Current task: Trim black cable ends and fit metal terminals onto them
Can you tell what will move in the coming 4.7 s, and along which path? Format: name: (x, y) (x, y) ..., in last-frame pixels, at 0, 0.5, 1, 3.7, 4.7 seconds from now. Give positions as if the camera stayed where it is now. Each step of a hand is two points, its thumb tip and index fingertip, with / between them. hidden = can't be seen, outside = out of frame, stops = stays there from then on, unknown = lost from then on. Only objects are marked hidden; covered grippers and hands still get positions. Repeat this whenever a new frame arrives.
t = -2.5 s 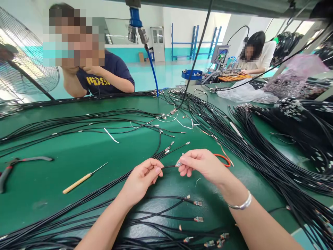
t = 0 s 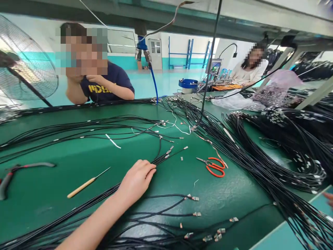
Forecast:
black cable with metal terminal: (165, 160) (171, 161) (178, 157) (315, 205) hidden
left hand: (154, 169)/(157, 168) (158, 166)/(161, 170) (170, 159)/(172, 162) (311, 196)/(314, 202) (161, 175)/(164, 175)

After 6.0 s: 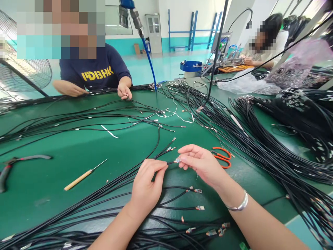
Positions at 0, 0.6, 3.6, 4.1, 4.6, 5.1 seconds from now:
black cable with metal terminal: (170, 163) (167, 176) hidden hidden hidden hidden
left hand: (164, 168)/(168, 167) (164, 159)/(167, 157) (252, 223)/(261, 219) (222, 61)/(221, 54) (166, 150)/(167, 150) (172, 150)/(175, 150)
right hand: (180, 159)/(179, 154) (185, 170)/(183, 171) unknown

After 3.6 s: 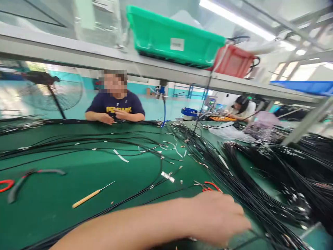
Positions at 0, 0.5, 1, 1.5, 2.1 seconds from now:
black cable with metal terminal: (173, 174) (173, 174) (175, 174) (179, 173) (176, 182)
left hand: (235, 239)/(241, 237) (210, 121)/(210, 117) (170, 178)/(170, 178) (177, 176)/(179, 177) (173, 184)/(178, 183)

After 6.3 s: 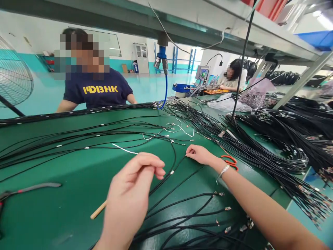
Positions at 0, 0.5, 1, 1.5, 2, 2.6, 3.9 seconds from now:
black cable with metal terminal: (170, 175) (210, 169) (222, 185) (239, 203) (245, 210) (246, 202) hidden
left hand: (155, 164)/(163, 168) (210, 173)/(212, 168) (215, 190)/(222, 188) (217, 207)/(241, 204) (238, 212)/(250, 211) (225, 212)/(258, 207) (200, 163)/(199, 163)
right hand: (186, 155)/(187, 155) (221, 163)/(213, 159) (237, 185)/(231, 182) (264, 214)/(266, 225) (255, 202)/(249, 196) (250, 197)/(242, 193) (215, 153)/(213, 155)

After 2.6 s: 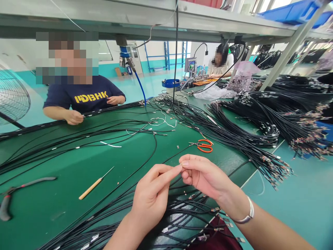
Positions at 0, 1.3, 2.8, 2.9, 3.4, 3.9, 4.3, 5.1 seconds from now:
black cable with metal terminal: hidden (175, 146) (173, 156) (173, 155) (178, 141) (180, 145) stops
black cable with metal terminal: hidden (163, 152) (163, 162) (163, 162) (166, 155) (170, 148) stops
left hand: (168, 179)/(184, 170) (169, 148)/(170, 149) (157, 140)/(154, 142) (157, 138)/(154, 137) (176, 143)/(176, 146) (177, 148)/(178, 150) stops
right hand: (183, 164)/(181, 163) (189, 139)/(187, 141) (188, 140)/(186, 141) (187, 140)/(185, 142) (186, 136)/(182, 135) (186, 138)/(186, 142) (187, 135)/(184, 140) (187, 134)/(184, 140)

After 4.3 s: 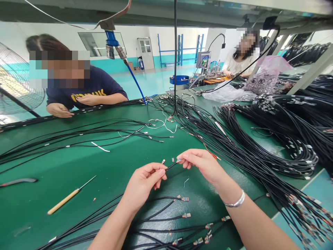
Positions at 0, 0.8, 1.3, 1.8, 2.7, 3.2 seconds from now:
left hand: (166, 171)/(167, 171) (166, 170)/(167, 171) (166, 169)/(166, 170) (162, 165)/(161, 162) (167, 171)/(168, 169) (167, 171)/(167, 169)
right hand: (182, 156)/(178, 160) (182, 154)/(178, 160) (180, 157)/(178, 161) (181, 153)/(178, 152) (173, 162)/(171, 162) (173, 164)/(170, 161)

